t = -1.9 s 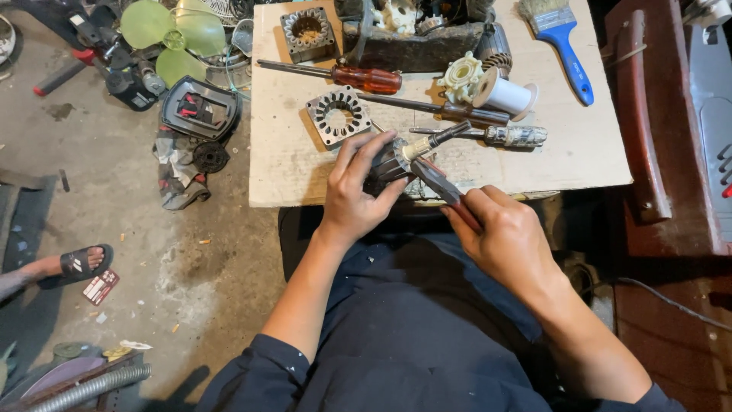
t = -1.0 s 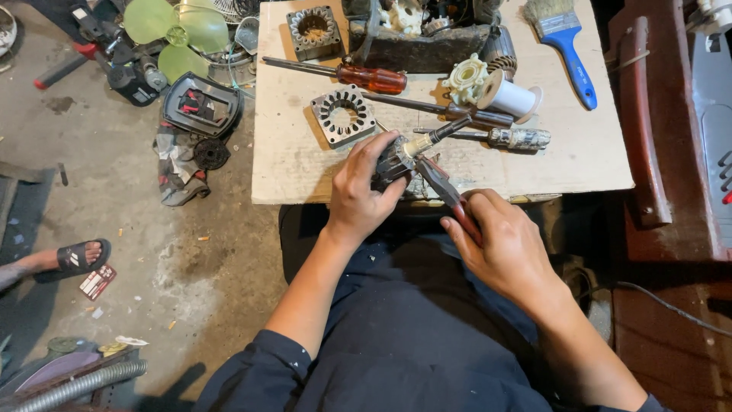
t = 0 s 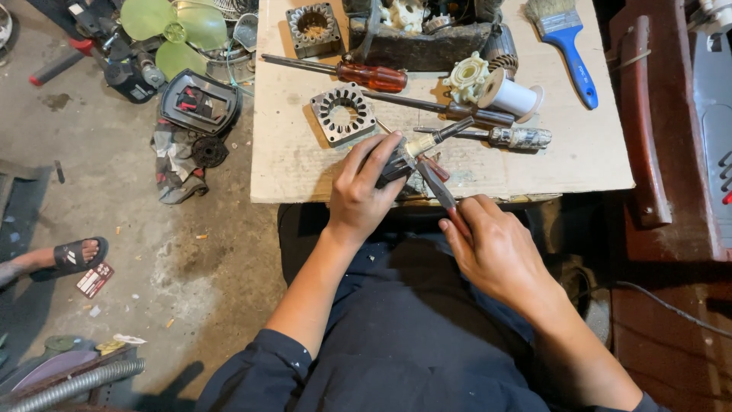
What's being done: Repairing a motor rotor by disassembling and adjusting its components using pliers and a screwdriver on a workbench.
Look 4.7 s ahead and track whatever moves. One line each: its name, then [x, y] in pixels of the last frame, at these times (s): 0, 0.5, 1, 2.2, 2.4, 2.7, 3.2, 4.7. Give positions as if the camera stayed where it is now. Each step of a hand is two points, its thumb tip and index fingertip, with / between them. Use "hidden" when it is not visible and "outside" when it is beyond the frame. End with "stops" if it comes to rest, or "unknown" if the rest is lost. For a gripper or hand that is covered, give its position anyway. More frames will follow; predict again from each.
motor rotor with shaft: [406, 153] [405, 156] [404, 155] [410, 163] [410, 164] [411, 164] [409, 162] [371, 145]
red-handled pliers: [450, 205] [450, 201] [451, 199] [460, 205] [460, 205] [463, 203] [461, 203] [463, 162]
left hand: [405, 171]/[400, 136] [409, 171]/[400, 132] [408, 173]/[398, 132] [411, 184]/[412, 141] [414, 184]/[414, 143] [414, 185]/[412, 142] [415, 183]/[409, 138] [392, 163]/[370, 121]
right hand: [448, 225]/[464, 231] [445, 213]/[464, 226] [449, 217]/[462, 216] [458, 217]/[476, 224] [458, 219]/[479, 225] [457, 219]/[483, 225] [450, 222]/[471, 237] [463, 181]/[480, 185]

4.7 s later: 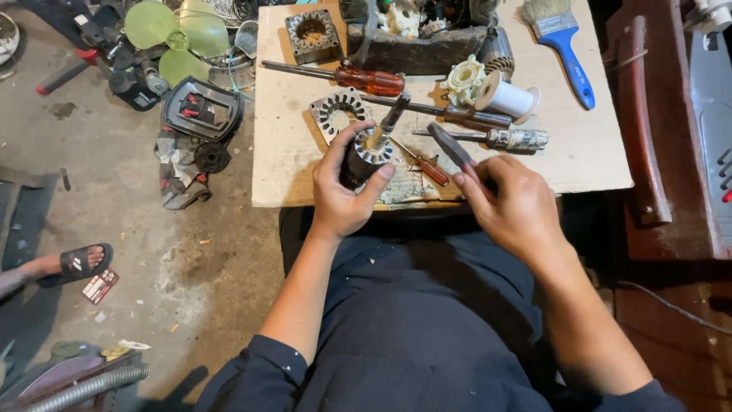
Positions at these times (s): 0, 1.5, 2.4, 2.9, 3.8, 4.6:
motor rotor with shaft: [372, 148] [389, 147] [398, 155] stops
small red-handled screwdriver: [422, 164] [445, 187] [447, 180] [440, 180] [428, 184] [439, 180]
left hand: [392, 165]/[371, 124] [415, 179]/[387, 123] [408, 178]/[398, 132] [406, 178]/[396, 132] [403, 171]/[391, 127] [405, 178]/[393, 134]
right hand: [463, 182]/[480, 187] [451, 202]/[441, 177] [441, 191]/[430, 175] [440, 192]/[424, 175] [425, 199]/[411, 181] [442, 190]/[423, 171]

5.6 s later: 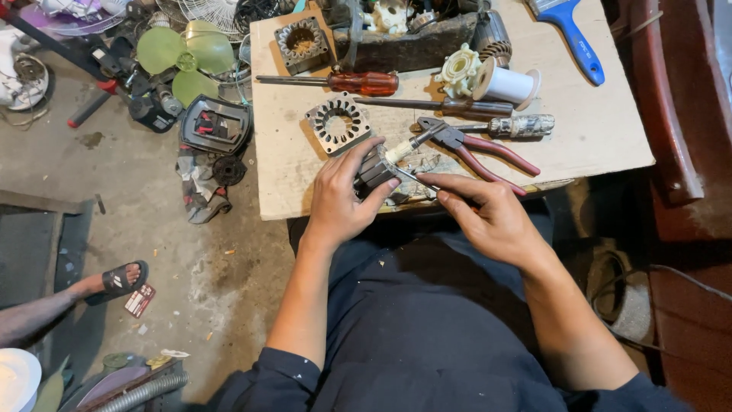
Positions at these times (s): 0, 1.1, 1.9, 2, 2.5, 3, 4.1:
motor rotor with shaft: [385, 161] [392, 155] [385, 154] [384, 154] [364, 165] [377, 172] [374, 154]
small red-handled screwdriver: [426, 185] [416, 180] [432, 177] [419, 177] [420, 195] [415, 202] [423, 162]
left hand: [397, 181]/[381, 137] [408, 175]/[381, 138] [399, 177]/[378, 138] [398, 174]/[376, 135] [387, 171]/[363, 133] [401, 178]/[375, 144] [388, 168]/[361, 133]
right hand: [438, 193]/[418, 176] [428, 203]/[411, 183] [437, 198]/[423, 181] [440, 193]/[425, 176] [428, 208]/[418, 192] [425, 212]/[416, 203] [468, 174]/[478, 148]

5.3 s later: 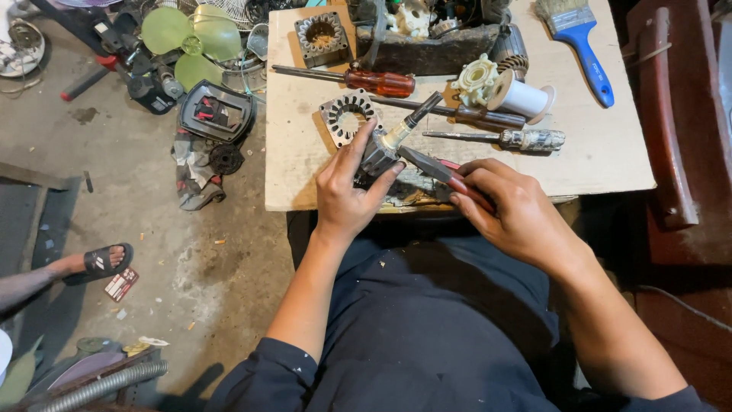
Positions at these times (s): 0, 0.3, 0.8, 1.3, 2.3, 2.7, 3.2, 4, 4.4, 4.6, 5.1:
motor rotor with shaft: [387, 147] [389, 147] [389, 148] [388, 146] [392, 154] [397, 158] [404, 161] [402, 160] [401, 160] [405, 165] [395, 157]
red-handled pliers: [455, 180] [457, 180] [453, 181] [448, 183] [447, 188] [453, 195] [462, 202] [461, 203] [459, 201] [465, 204] [455, 199]
left hand: [401, 165]/[371, 115] [403, 165]/[374, 116] [403, 166]/[378, 117] [400, 167]/[375, 120] [402, 173]/[383, 124] [407, 178]/[393, 130] [412, 182]/[403, 134] [409, 182]/[397, 133] [411, 182]/[400, 134] [413, 187]/[404, 138] [403, 181]/[389, 129]
right hand: [458, 195]/[464, 194] [459, 197]/[466, 192] [458, 200]/[466, 193] [447, 204]/[462, 203] [452, 208]/[465, 207] [451, 213]/[471, 215] [457, 215]/[473, 223] [458, 218]/[468, 218] [457, 220]/[476, 220] [460, 218]/[480, 222] [447, 213]/[457, 235]

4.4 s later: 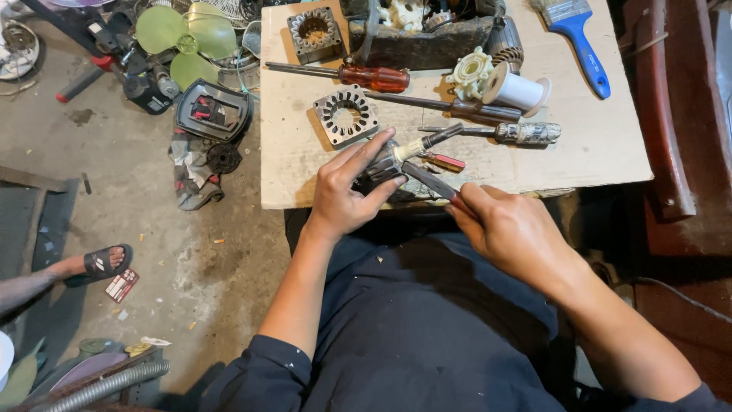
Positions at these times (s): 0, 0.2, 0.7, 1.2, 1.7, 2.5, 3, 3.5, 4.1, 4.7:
motor rotor with shaft: [396, 156] [400, 160] [389, 153] [377, 146] [376, 149] [383, 154] [388, 162] stops
red-handled pliers: [453, 196] [459, 198] [449, 195] [480, 152] stops
small red-handled screwdriver: [432, 158] [432, 158] [432, 158] [432, 158] [415, 156] [439, 184] [431, 192] [428, 182] [442, 182] [433, 187]
left hand: [405, 177]/[394, 130] [408, 182]/[398, 133] [398, 176]/[382, 124] [378, 173]/[375, 131] [384, 177]/[376, 136] [402, 176]/[379, 134] [410, 189]/[389, 143] [410, 175]/[389, 137] [404, 177]/[389, 138] [407, 185]/[383, 142]
right hand: [453, 214]/[472, 214] [456, 213]/[477, 216] [443, 208]/[454, 230] [484, 175]/[498, 165] [428, 168]/[429, 151] [434, 190]/[424, 172] [432, 197]/[414, 180] [428, 192]/[414, 176] [440, 184]/[421, 173] [440, 191]/[417, 179]

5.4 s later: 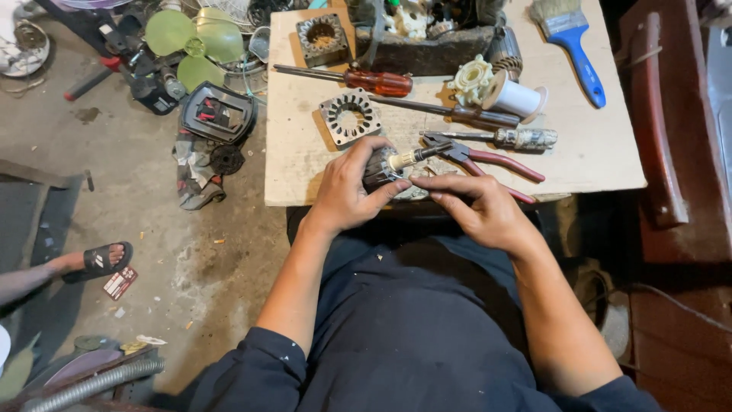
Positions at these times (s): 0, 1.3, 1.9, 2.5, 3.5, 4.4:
small red-handled screwdriver: [423, 188] [427, 185] [426, 187] [419, 180] [416, 177] [411, 175]
left hand: [408, 185]/[391, 147] [404, 181]/[385, 143] [404, 183]/[387, 145] [403, 171]/[383, 138] stops

